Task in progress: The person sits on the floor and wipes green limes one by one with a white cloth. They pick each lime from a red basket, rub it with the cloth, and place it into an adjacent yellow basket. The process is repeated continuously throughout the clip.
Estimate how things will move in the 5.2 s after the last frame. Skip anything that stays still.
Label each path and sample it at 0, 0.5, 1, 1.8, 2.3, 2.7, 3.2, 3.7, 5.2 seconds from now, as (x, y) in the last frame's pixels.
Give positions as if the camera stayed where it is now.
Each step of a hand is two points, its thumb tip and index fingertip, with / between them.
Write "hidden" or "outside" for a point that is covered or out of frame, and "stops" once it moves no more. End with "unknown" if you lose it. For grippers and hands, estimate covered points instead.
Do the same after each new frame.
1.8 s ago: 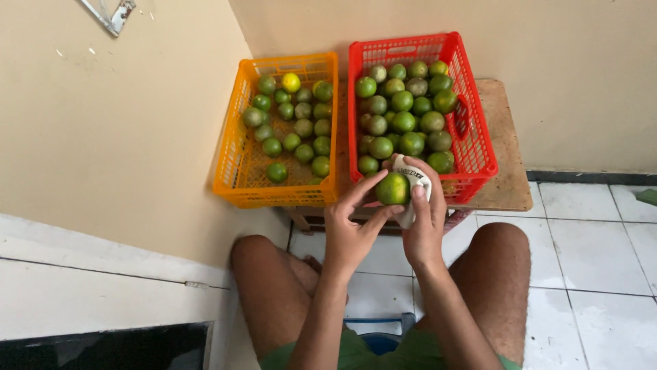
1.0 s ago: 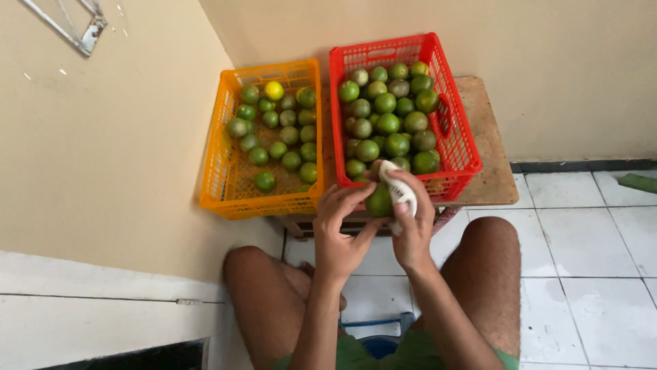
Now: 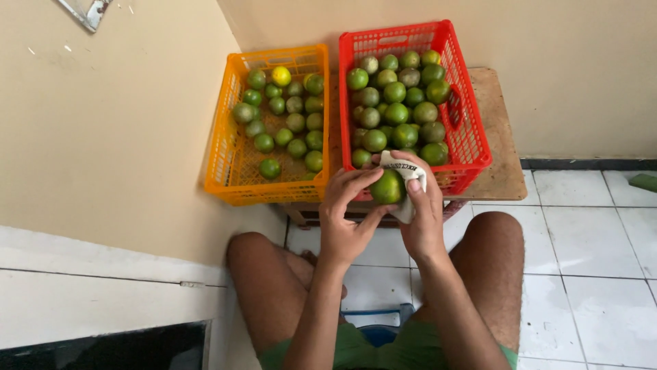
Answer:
white cloth with black lettering: (407, 179) (407, 177) (403, 178) (407, 181) (519, 174) (504, 175) (434, 114) (431, 123) (433, 125)
green lime with a yellowish patch: (387, 187) (388, 185) (395, 196) (391, 197) (373, 147) (378, 157) (380, 154) (380, 154) hidden
left hand: (393, 202)/(379, 171) (394, 201)/(387, 170) (400, 214)/(372, 165) (390, 208)/(391, 182) (370, 158)/(378, 134) (386, 164)/(370, 144) (392, 157)/(375, 139) (390, 158)/(382, 144) (275, 157)/(267, 140)
right hand: (410, 181)/(391, 153) (412, 179)/(396, 150) (412, 181)/(384, 156) (404, 188)/(387, 166) (544, 173)/(532, 149) (523, 172)/(515, 149) (416, 124)/(429, 100) (421, 134)/(427, 112) (421, 125)/(433, 112)

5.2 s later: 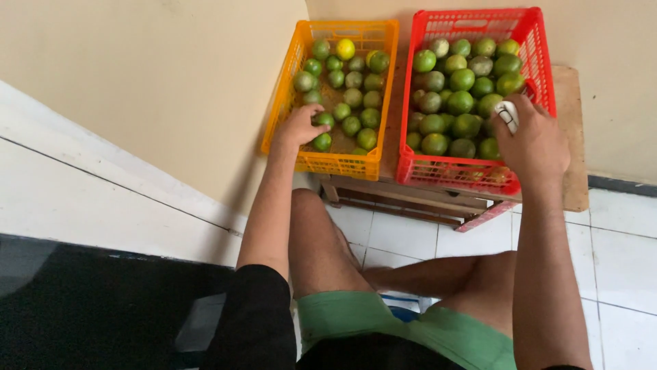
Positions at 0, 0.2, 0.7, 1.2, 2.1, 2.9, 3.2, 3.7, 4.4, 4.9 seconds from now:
white cloth with black lettering: (506, 116) (506, 116) (506, 117) (508, 116) (516, 124) (519, 124) (524, 118) (503, 87) (501, 162) (512, 159)
green lime: (323, 120) (323, 118) (324, 113) (327, 107) (477, 125) (466, 94) (484, 85) (493, 89) (494, 161) (511, 157)
left hand: (329, 128)/(324, 110) (329, 126)/(327, 107) (331, 127)/(329, 104) (335, 116)/(329, 104) (476, 148)/(481, 124) (469, 118)/(464, 95) (486, 111)/(471, 79) (483, 123)/(485, 73) (469, 179)/(481, 138) (487, 178)/(493, 137)
right hand: (493, 114)/(509, 102) (493, 115)/(507, 103) (492, 115)/(509, 103) (496, 114)/(510, 103) (502, 133)/(512, 110) (502, 130)/(515, 109) (509, 124)/(521, 103) (507, 83)/(493, 60) (478, 188)/(491, 150) (486, 179)/(496, 146)

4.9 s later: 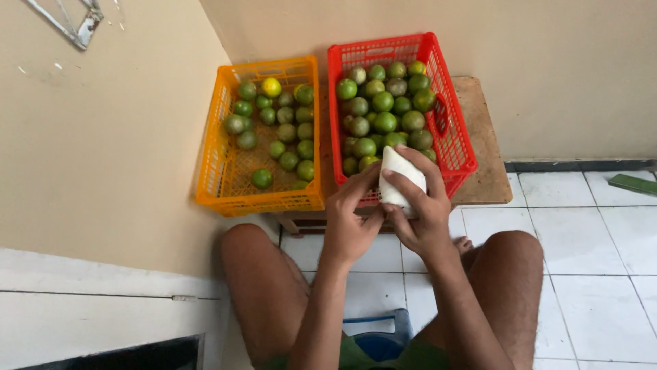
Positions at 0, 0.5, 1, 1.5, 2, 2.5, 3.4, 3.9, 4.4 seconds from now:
left hand: (392, 197)/(385, 161) (395, 198)/(386, 162) (385, 195)/(376, 165) (394, 204)/(373, 171) (391, 206)/(378, 173) (391, 208)/(373, 173) (392, 211)/(378, 173) (396, 210)/(379, 173) (384, 217)/(382, 187)
right hand: (383, 202)/(386, 170) (395, 196)/(402, 153) (375, 194)/(372, 168) (383, 211)/(380, 179) (396, 180)/(386, 163) (402, 187)/(393, 159) (403, 186)/(394, 160) (418, 178)/(393, 158) (383, 215)/(377, 189)

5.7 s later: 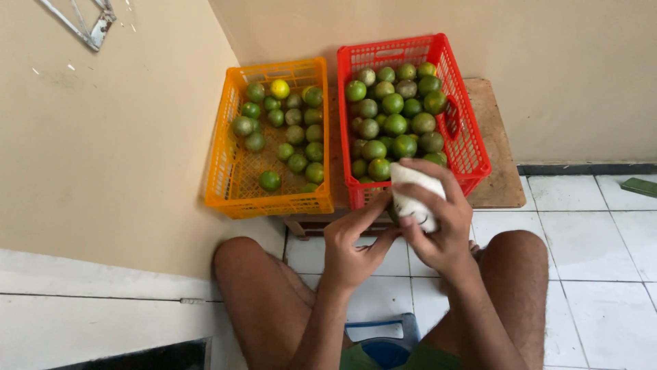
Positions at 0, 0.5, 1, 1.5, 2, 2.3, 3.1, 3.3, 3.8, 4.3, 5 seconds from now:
green lime: (399, 211) (388, 198) (394, 203) (400, 208) (405, 207) (403, 206) (399, 203) (398, 202) (407, 210) (397, 205) (383, 197)
left hand: (401, 224)/(391, 192) (389, 214)/(372, 181) (392, 219)/(381, 188) (401, 224)/(386, 189) (403, 224)/(393, 189) (397, 219)/(386, 188) (397, 216)/(387, 188) (400, 220)/(384, 188) (402, 225)/(395, 193) (395, 218)/(383, 191) (392, 213)/(368, 186)
right hand: (402, 215)/(394, 186) (405, 198)/(394, 172) (395, 223)/(387, 198) (420, 206)/(405, 171) (423, 193)/(403, 168) (402, 214)/(393, 179) (398, 215)/(391, 182) (419, 193)/(401, 165) (424, 195)/(405, 165) (396, 208)/(386, 171) (401, 197)/(394, 163)

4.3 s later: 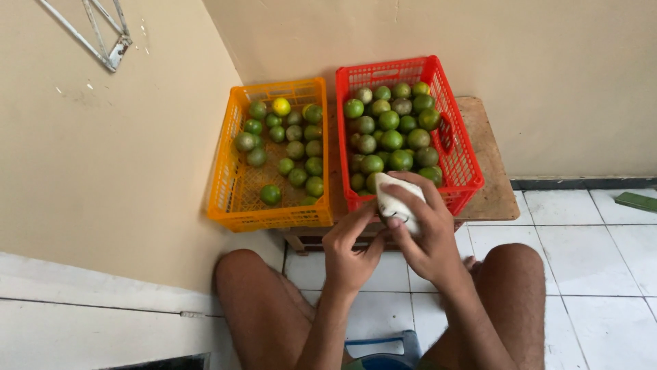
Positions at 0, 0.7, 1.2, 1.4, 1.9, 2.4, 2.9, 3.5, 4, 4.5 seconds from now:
white cloth with black lettering: (399, 201) (401, 201) (401, 210) (400, 217) (399, 212) (409, 200) (398, 210) (409, 207) (406, 209) (406, 199)
green lime: (393, 214) (380, 207) (387, 221) (388, 221) (392, 219) (396, 218) (394, 218) (392, 219) (395, 223) (392, 218)
left hand: (392, 227)/(380, 201) (389, 222)/(365, 197) (398, 239)/(384, 218) (410, 245)/(389, 213) (395, 230)/(380, 202) (395, 227)/(392, 202) (400, 232)/(384, 204) (405, 233)/(384, 205) (403, 237)/(387, 206) (400, 231)/(380, 207)
right hand: (392, 216)/(382, 182) (396, 207)/(389, 175) (411, 231)/(384, 203) (401, 237)/(381, 210) (389, 234)/(376, 206) (410, 203)/(391, 180) (390, 230)/(376, 201) (404, 212)/(390, 188) (403, 215)/(387, 192) (414, 207)/(395, 180)

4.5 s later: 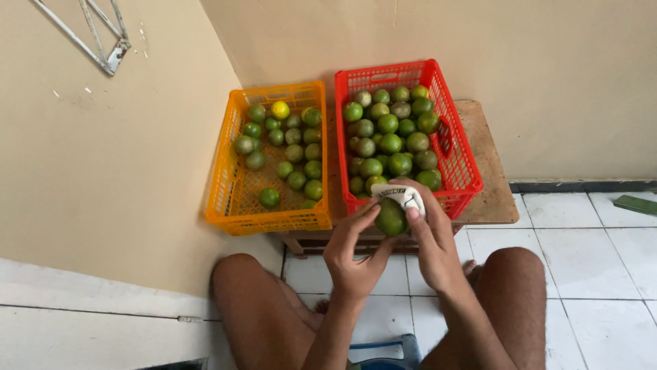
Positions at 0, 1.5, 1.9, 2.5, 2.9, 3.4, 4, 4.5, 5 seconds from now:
white cloth with black lettering: (403, 197) (386, 204) (394, 196) (400, 194) (399, 194) (395, 198) (398, 202) (402, 203) (404, 201)
left hand: (398, 230)/(378, 206) (383, 230)/(372, 201) (392, 234)/(384, 203) stops
right hand: (411, 205)/(392, 179) (379, 219)/(367, 202) (407, 198)/(388, 182) (400, 198)/(385, 179) (399, 202)/(384, 181) (398, 212)/(377, 192) (393, 216)/(379, 192) (402, 210)/(386, 185) (404, 211)/(394, 181)

